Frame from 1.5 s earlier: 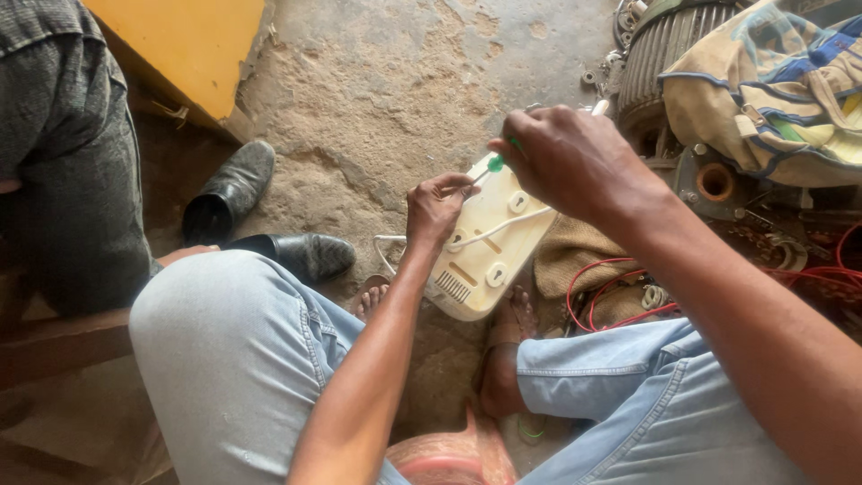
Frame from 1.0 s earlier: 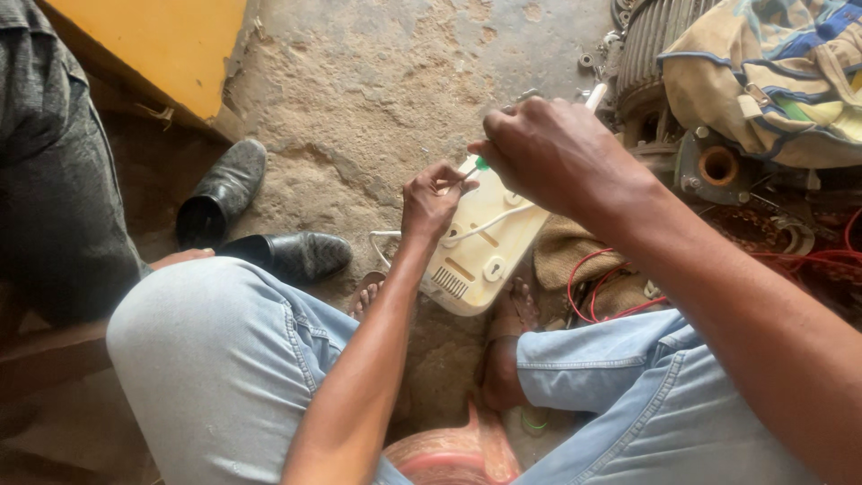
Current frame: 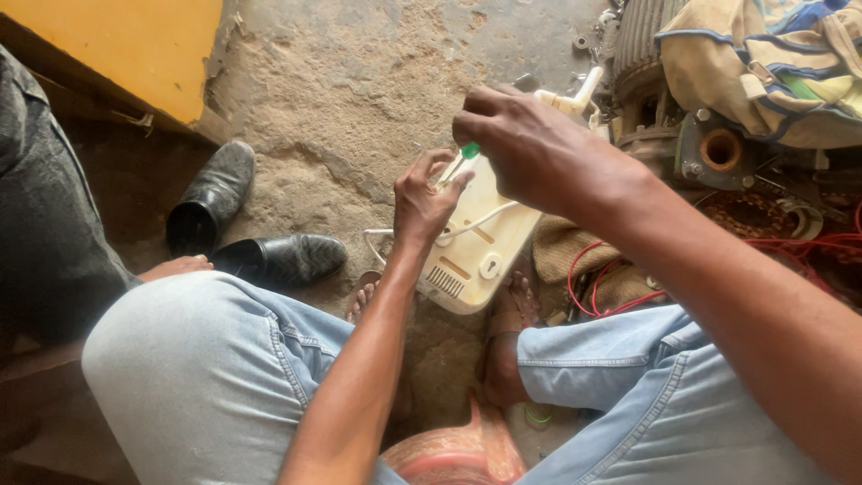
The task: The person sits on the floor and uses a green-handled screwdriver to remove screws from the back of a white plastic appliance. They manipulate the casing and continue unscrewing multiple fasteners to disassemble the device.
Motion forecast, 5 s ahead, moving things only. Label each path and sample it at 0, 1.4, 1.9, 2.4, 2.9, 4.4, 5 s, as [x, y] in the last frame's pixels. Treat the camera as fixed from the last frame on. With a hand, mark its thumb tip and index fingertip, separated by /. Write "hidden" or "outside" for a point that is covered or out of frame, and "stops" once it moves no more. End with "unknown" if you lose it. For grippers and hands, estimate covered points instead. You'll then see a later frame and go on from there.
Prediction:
green-handled screwdriver: [469, 152] [480, 156] [491, 123] [530, 235] [479, 288] [444, 286] [446, 289]
white plastic appliance: [488, 225] [479, 169] [464, 169] [483, 235] [479, 214] [458, 208] [459, 211]
left hand: [469, 176]/[454, 166] [477, 225]/[427, 177] [474, 220]/[431, 175] [389, 221]/[379, 217] [464, 302]/[427, 284] [442, 281]/[418, 263] [444, 281]/[422, 263]
right hand: [482, 141]/[467, 132] [519, 181]/[506, 146] [505, 136]/[514, 123] [528, 260]/[526, 241] [482, 292]/[501, 280] [477, 303]/[461, 283] [479, 305]/[468, 279]

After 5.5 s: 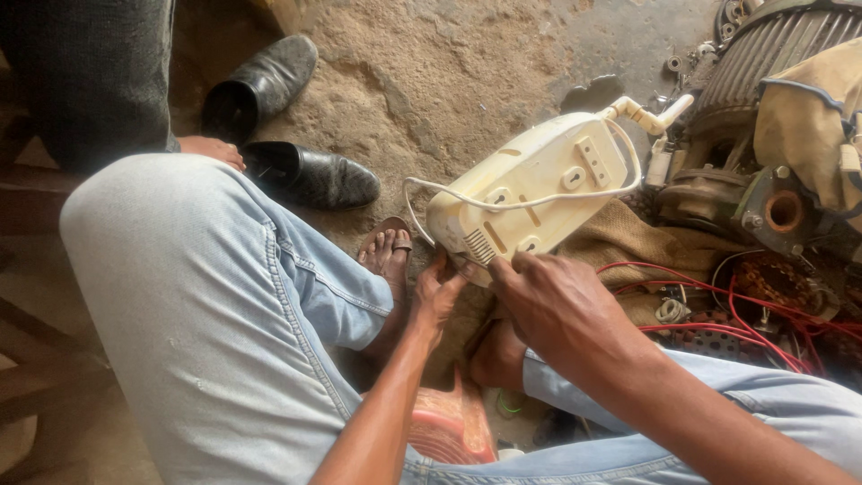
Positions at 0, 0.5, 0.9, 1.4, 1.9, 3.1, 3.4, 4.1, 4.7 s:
green-handled screwdriver: [485, 268] [481, 248] [452, 258] hidden hidden [489, 235] [490, 240] [488, 238] [476, 241]
white plastic appliance: [528, 195] [535, 188] [544, 182] [538, 184] [528, 182] [526, 189] [529, 188] [519, 188] [505, 190]
left hand: [476, 269]/[451, 247] [466, 275]/[451, 247] [467, 276]/[447, 246] [475, 271]/[445, 235] [479, 270]/[445, 234] [483, 259]/[454, 233] [482, 257]/[450, 230] stops
right hand: [518, 296]/[508, 264] [460, 252]/[473, 237] [437, 249]/[446, 251] [477, 243]/[465, 244] [480, 238]/[485, 262] [503, 225]/[506, 223] [515, 231]/[513, 225] [521, 227]/[507, 227] [519, 215]/[513, 214]

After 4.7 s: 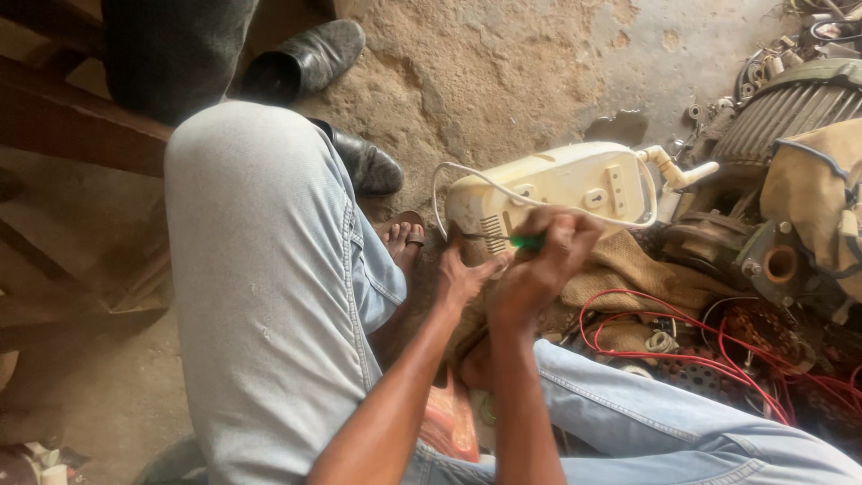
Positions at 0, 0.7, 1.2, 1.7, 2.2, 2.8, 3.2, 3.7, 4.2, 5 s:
green-handled screwdriver: [517, 241] [524, 242] [521, 269] [483, 256] [507, 257] [511, 257] [505, 258] [517, 266] [518, 244] [517, 236]
left hand: [507, 260]/[479, 239] [509, 255]/[475, 225] [509, 260]/[464, 226] [506, 255]/[460, 220] [509, 257]/[459, 215] [508, 254]/[461, 215] [509, 255]/[463, 215] [510, 255]/[476, 217] [511, 253]/[473, 215] [509, 251]/[479, 220]
right hand: [566, 223]/[559, 223] [542, 243]/[560, 234] [528, 301]/[528, 251] [510, 290]/[499, 262] [515, 259]/[527, 255] [517, 265]/[532, 255] [531, 284]/[508, 241] [532, 278]/[526, 249] [512, 249]/[531, 232] [534, 258]/[531, 220]

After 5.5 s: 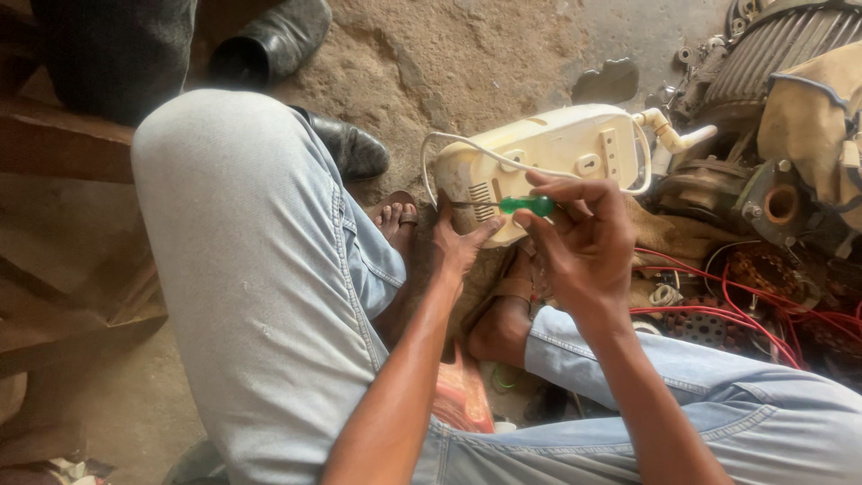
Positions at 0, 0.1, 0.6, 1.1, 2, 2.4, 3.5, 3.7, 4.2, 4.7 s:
green-handled screwdriver: [506, 205] [508, 197] [581, 187] [697, 180] [503, 217] [512, 218] [517, 217] [510, 222] [507, 225] [516, 219]
left hand: [505, 220]/[465, 192] [503, 221]/[468, 193] [508, 221]/[445, 188] [507, 225]/[449, 207] stops
right hand: [528, 211]/[554, 181] [542, 215]/[548, 178] [638, 174]/[651, 152] [768, 184]/[805, 160] [525, 235]/[514, 207] [509, 221]/[516, 201] [517, 218]/[526, 209] [519, 218]/[531, 210] [509, 232]/[517, 218] [517, 217]/[528, 210]

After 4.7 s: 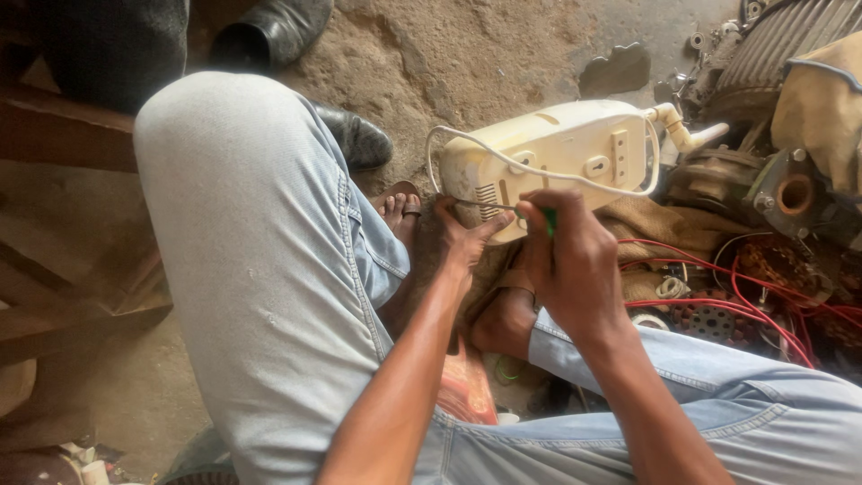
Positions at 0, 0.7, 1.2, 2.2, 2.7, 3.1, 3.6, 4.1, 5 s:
green-handled screwdriver: [525, 210] [629, 174] [619, 181] [552, 213] [491, 237] [512, 218] [510, 226] [497, 224] [506, 216]
right hand: [527, 208]/[538, 202] [670, 158]/[680, 173] [654, 165]/[666, 174] [565, 203]/[572, 199] [497, 272]/[493, 242] [517, 226]/[522, 216] [518, 237]/[520, 220] [510, 245]/[505, 225] [519, 216]/[522, 210]

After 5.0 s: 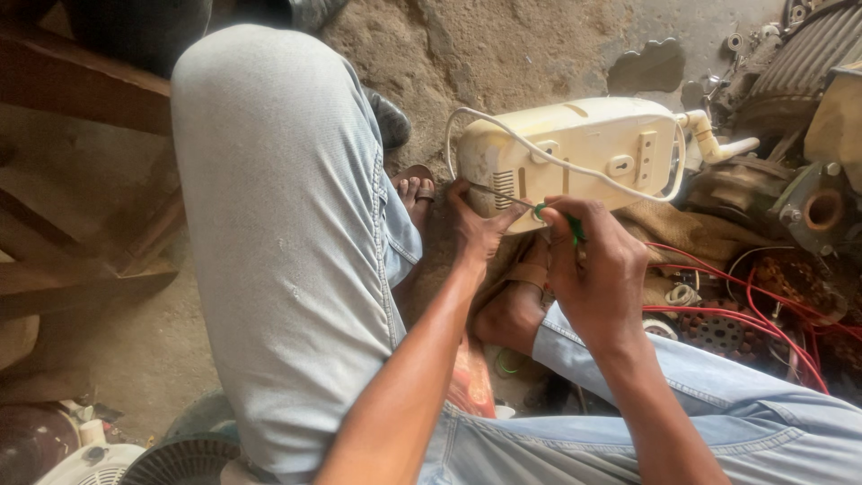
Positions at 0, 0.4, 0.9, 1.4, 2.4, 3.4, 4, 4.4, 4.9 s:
green-handled screwdriver: [539, 210] [542, 211] [527, 215] [527, 211] [522, 215] [529, 214] [527, 212] [529, 216] [540, 215]
left hand: [525, 208]/[468, 182] [524, 206]/[468, 182] [529, 205]/[465, 179] [529, 205]/[465, 181] [528, 198]/[463, 174] [472, 188]/[465, 181] [478, 194]/[464, 179] stops
right hand: [552, 211]/[555, 205] [560, 210]/[560, 203] [530, 229]/[537, 216] [534, 219]/[540, 210] [529, 227]/[535, 217] [533, 223]/[540, 217] [532, 222]/[539, 214] [534, 229]/[540, 219] [546, 226]/[554, 217]

